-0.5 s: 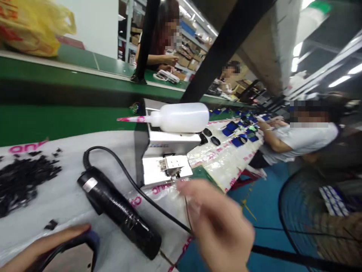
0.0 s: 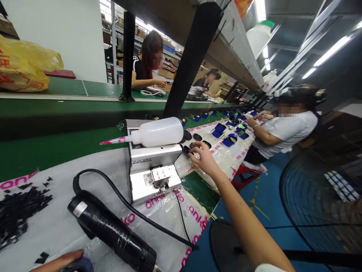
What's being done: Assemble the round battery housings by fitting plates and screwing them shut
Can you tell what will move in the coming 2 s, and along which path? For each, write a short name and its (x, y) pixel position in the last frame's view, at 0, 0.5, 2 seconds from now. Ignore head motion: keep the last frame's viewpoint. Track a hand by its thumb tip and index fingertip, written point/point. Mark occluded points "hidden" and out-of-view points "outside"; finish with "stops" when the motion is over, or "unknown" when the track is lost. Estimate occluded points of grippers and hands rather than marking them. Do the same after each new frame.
round black cover: (194, 147) (197, 232) outside
right hand: (191, 147)/(191, 142) (201, 221)/(183, 199) outside

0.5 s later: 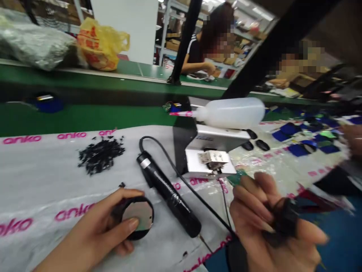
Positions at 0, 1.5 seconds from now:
round blue battery housing: (135, 217) (114, 223)
round black cover: (284, 221) (123, 230)
left hand: (144, 216)/(142, 199) (116, 226)/(129, 212)
right hand: (298, 211)/(260, 184) (128, 250)/(110, 214)

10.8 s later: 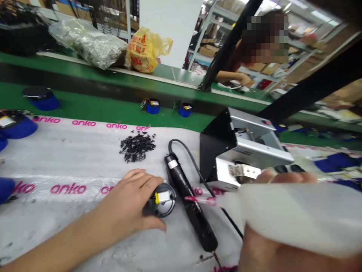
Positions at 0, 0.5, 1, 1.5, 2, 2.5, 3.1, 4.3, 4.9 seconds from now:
round blue battery housing: (161, 201) (155, 200) (157, 200) (158, 199) (158, 199) (158, 199) (154, 198) (155, 202) (161, 199)
round grey circuit plate: hidden hidden (138, 187) (166, 198) (170, 206) (165, 201) (153, 202) (160, 203) (173, 206)
white glue bottle with pink nozzle: (300, 215) (286, 131) (278, 135) stops
small black plastic piece: hidden hidden hidden hidden hidden (144, 170) (146, 187) hidden hidden
left hand: (163, 228)/(162, 187) (153, 216)/(161, 185) (129, 191)/(142, 171) (133, 155)/(135, 156) (141, 156)/(143, 158) (145, 171)/(143, 168) (147, 190)/(150, 185) (151, 193)/(159, 186) (160, 214)/(170, 186)
right hand: (343, 223)/(345, 171) (307, 117)/outside unknown

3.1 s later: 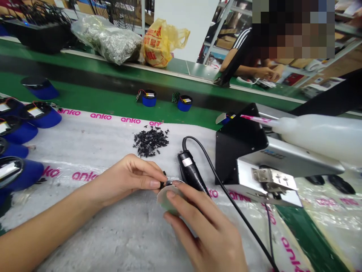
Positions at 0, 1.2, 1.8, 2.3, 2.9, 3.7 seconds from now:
round grey circuit plate: (170, 199) (176, 201) (190, 206) (187, 206) (184, 198) (176, 192)
left hand: (164, 187)/(167, 181) (167, 190)/(177, 184) (174, 212)/(185, 184) (180, 185)/(182, 182) (183, 189)/(183, 186) (174, 184)/(182, 178)
right hand: (174, 214)/(166, 196) (183, 210)/(172, 187) (190, 214)/(189, 191) (190, 215)/(184, 191) (185, 207)/(178, 183) (178, 202)/(168, 190)

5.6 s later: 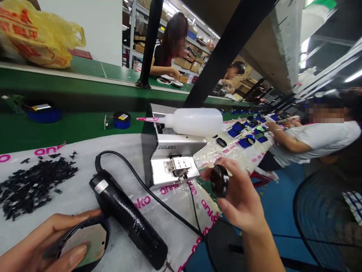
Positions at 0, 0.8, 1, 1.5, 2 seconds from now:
round blue battery housing: hidden (82, 258) (82, 257) (68, 263) (62, 269)
round black cover: (219, 181) (148, 231) (113, 255) (80, 263) (77, 264)

